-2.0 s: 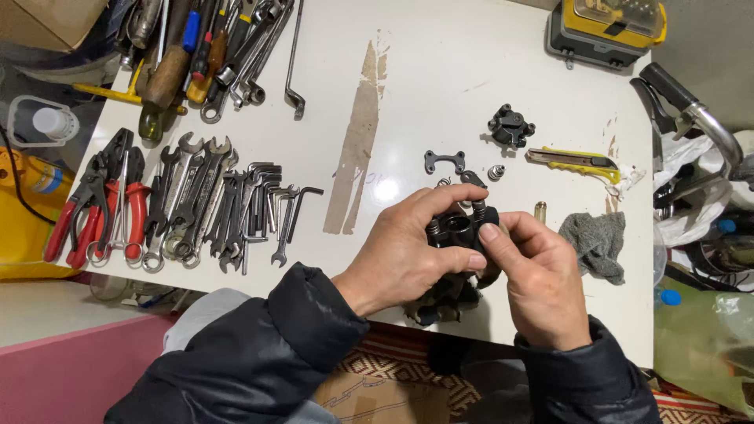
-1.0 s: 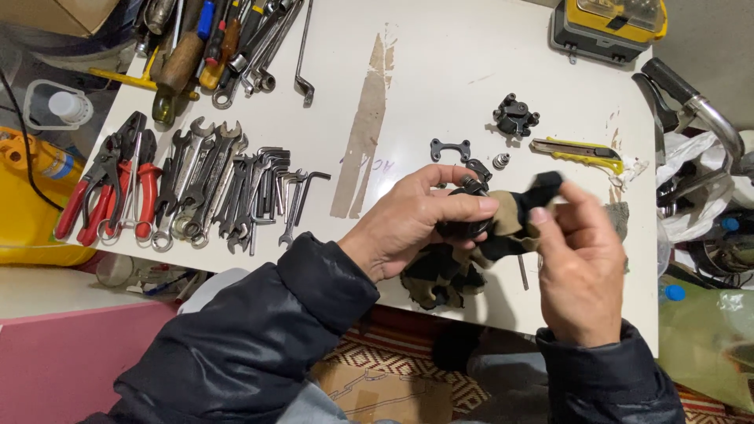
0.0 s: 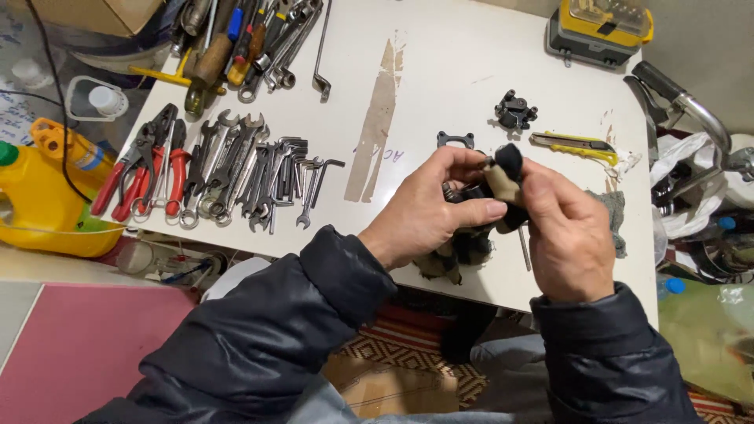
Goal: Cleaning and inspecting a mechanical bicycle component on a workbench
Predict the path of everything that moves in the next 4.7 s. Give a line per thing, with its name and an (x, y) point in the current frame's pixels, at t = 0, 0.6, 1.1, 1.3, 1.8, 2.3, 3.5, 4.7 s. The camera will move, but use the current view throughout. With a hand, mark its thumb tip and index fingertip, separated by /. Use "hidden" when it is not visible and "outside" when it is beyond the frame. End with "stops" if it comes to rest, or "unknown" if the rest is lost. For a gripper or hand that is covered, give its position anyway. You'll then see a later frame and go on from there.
black brake caliper with springs: (471, 193) (485, 214) (482, 212) (495, 212) (489, 186) (482, 171) (457, 184) (456, 189)
camouflage cloth: (477, 230) (485, 251) (474, 252) (483, 243) (479, 226) (469, 225) (449, 225) (452, 230)
left hand: (500, 210)/(487, 164) (510, 231)/(497, 192) (497, 185)/(485, 166) (504, 187)/(501, 171) (491, 164)/(492, 157) (481, 153)/(483, 148) (464, 154)/(465, 153) (469, 158)/(464, 169)
right hand: (533, 180)/(510, 157) (519, 175)/(524, 175) (501, 175)/(510, 155) (522, 166)/(524, 164) (519, 148)/(524, 145) (483, 175)/(495, 160) (469, 192)/(462, 182) (474, 192)/(471, 171)

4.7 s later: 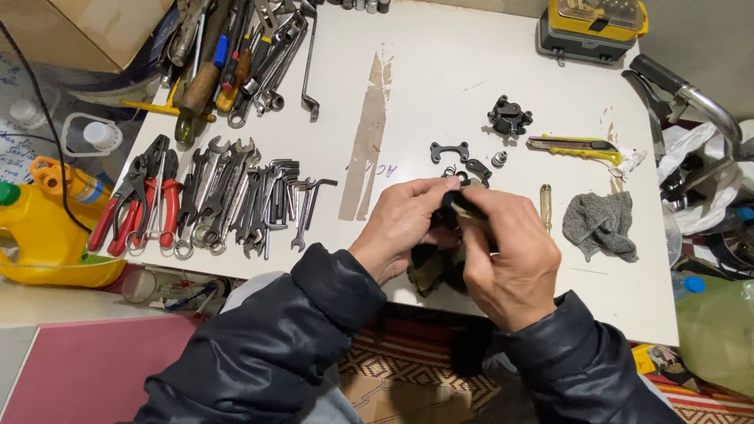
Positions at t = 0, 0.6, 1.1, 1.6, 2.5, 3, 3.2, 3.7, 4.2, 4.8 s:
black brake caliper with springs: (450, 208) (446, 206) (445, 210) (458, 209) (464, 209) (458, 211) (474, 212) (471, 187) (457, 208) (469, 193)
camouflage cloth: (445, 256) (456, 245) (455, 245) (468, 241) (470, 238) (457, 251) (475, 244) (473, 239) (456, 246) (472, 240)
left hand: (461, 177)/(458, 186) (451, 163)/(442, 165) (457, 163)/(452, 184) (464, 168)/(461, 191) (467, 171)/(447, 186) (456, 170)/(449, 193) (471, 181)/(448, 189) (475, 191)/(453, 161) (454, 169)/(457, 190) (460, 168)/(462, 161)
right hand: (466, 214)/(461, 194) (467, 213)/(475, 174) (466, 214)/(474, 181) (494, 193)/(494, 176) (505, 180)/(502, 159) (475, 199)/(471, 181) (497, 180)/(492, 163) (501, 192)/(499, 171) (469, 216)/(472, 190) (511, 193)/(513, 171)

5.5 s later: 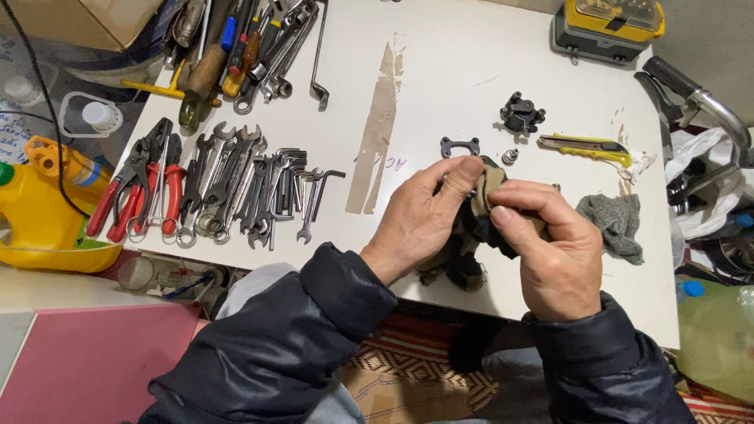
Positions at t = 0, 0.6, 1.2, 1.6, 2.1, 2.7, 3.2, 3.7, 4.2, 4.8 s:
black brake caliper with springs: (469, 214) (477, 227) (477, 229) (471, 229) (475, 232) (474, 228) (478, 231) (479, 229) (477, 230) (484, 228)
camouflage cloth: (477, 238) (486, 244) (489, 248) (492, 243) (491, 247) (495, 246) (501, 250) (499, 253) (487, 258) (477, 260)
left hand: (473, 162)/(484, 181) (484, 184)/(496, 164) (479, 182)/(493, 168) (479, 179)/(489, 165) (483, 183)/(495, 175) (478, 183)/(490, 173) (483, 187)/(503, 189) (481, 187)/(501, 191) (480, 186)/(502, 187) (481, 185)/(502, 178)
right hand: (500, 211)/(495, 196) (500, 202)/(493, 185) (489, 201)/(485, 198) (495, 217)/(490, 206) (495, 214)/(491, 208) (501, 218)/(500, 214) (502, 212)/(500, 211) (500, 207)/(492, 208) (496, 209)/(491, 200) (503, 203)/(499, 193)

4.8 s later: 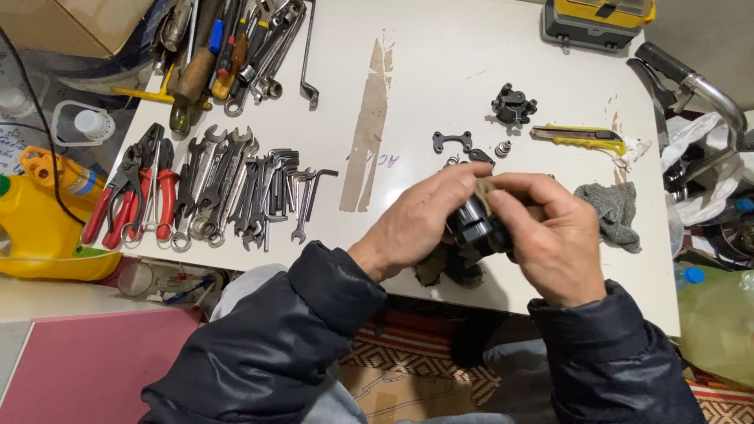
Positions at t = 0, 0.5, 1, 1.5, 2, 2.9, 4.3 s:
camouflage cloth: (469, 254) (479, 239) (479, 241) (473, 244) (472, 244) (474, 250) (495, 256)
left hand: (468, 178)/(491, 170) (463, 172)/(477, 164) (464, 169)/(482, 156) (465, 163)/(484, 184) (469, 172)/(484, 201) (473, 186)/(478, 211) (475, 244)/(498, 200)
right hand: (493, 196)/(489, 185) (493, 210)/(485, 180) (490, 201)/(484, 185) (490, 204)/(482, 188) (485, 210)/(486, 194) (484, 220)/(485, 196) (507, 201)/(506, 205)

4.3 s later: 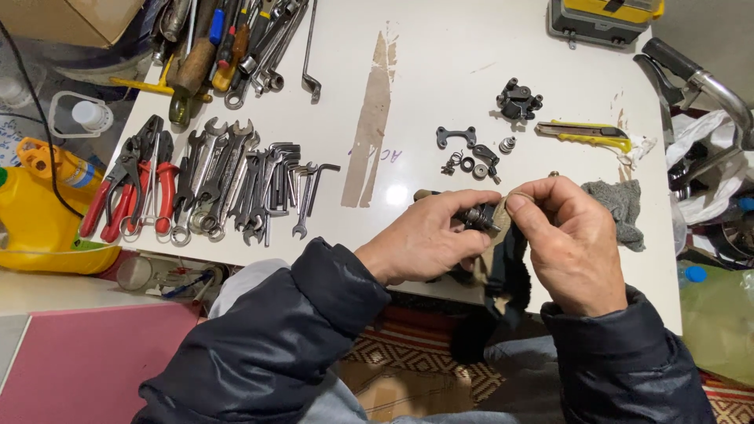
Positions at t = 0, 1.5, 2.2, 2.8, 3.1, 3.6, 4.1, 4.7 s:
black brake caliper with springs: (477, 219) (484, 199) (485, 198) (491, 197) (493, 201) (490, 199) (486, 206) (492, 196)
camouflage cloth: (501, 253) (532, 214) (509, 238) (510, 243) (514, 244) (516, 230) (513, 232) (508, 234)
left hand: (482, 241)/(504, 197) (476, 203)/(497, 182) (486, 193)/(496, 193) (489, 199)/(491, 183) (493, 205)/(493, 197) (487, 191)/(488, 196) (500, 214)/(497, 190) (497, 208)/(480, 191)
right hand: (515, 198)/(513, 202) (581, 167)/(582, 160) (531, 187)/(534, 171) (520, 204)/(518, 182) (520, 209)/(515, 191) (548, 194)/(548, 177) (536, 194)/(537, 183) (538, 196)/(531, 176)

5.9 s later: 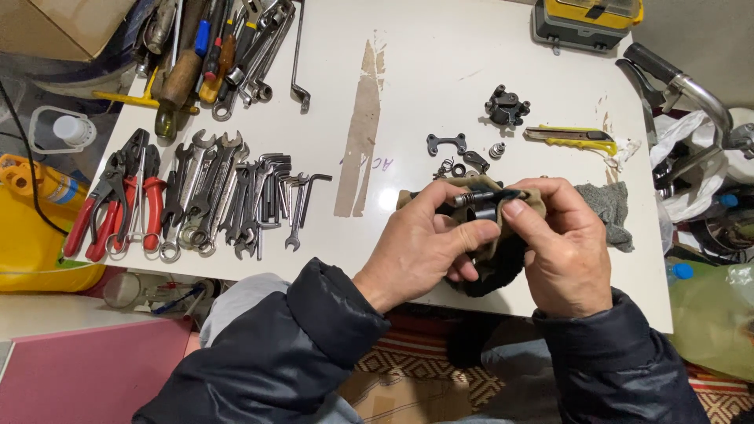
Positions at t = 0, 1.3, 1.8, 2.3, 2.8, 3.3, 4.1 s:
black brake caliper with springs: (478, 210) (471, 223) (469, 226) (468, 227) (472, 224) (461, 228) (463, 234)
camouflage cloth: (500, 245) (495, 251) (492, 254) (489, 256) (504, 245) (487, 239) (482, 250)
left hand: (494, 226)/(479, 206) (482, 204)/(482, 221) (478, 197)/(479, 225) (474, 189)/(482, 219) (470, 184)/(487, 210) (466, 188)/(470, 213) (461, 189)/(464, 223)
right hand: (512, 206)/(515, 196) (503, 210)/(508, 214) (499, 222)/(501, 201) (495, 234)/(499, 198) (521, 198)/(518, 187) (483, 224)/(487, 187) (478, 223)/(484, 208)

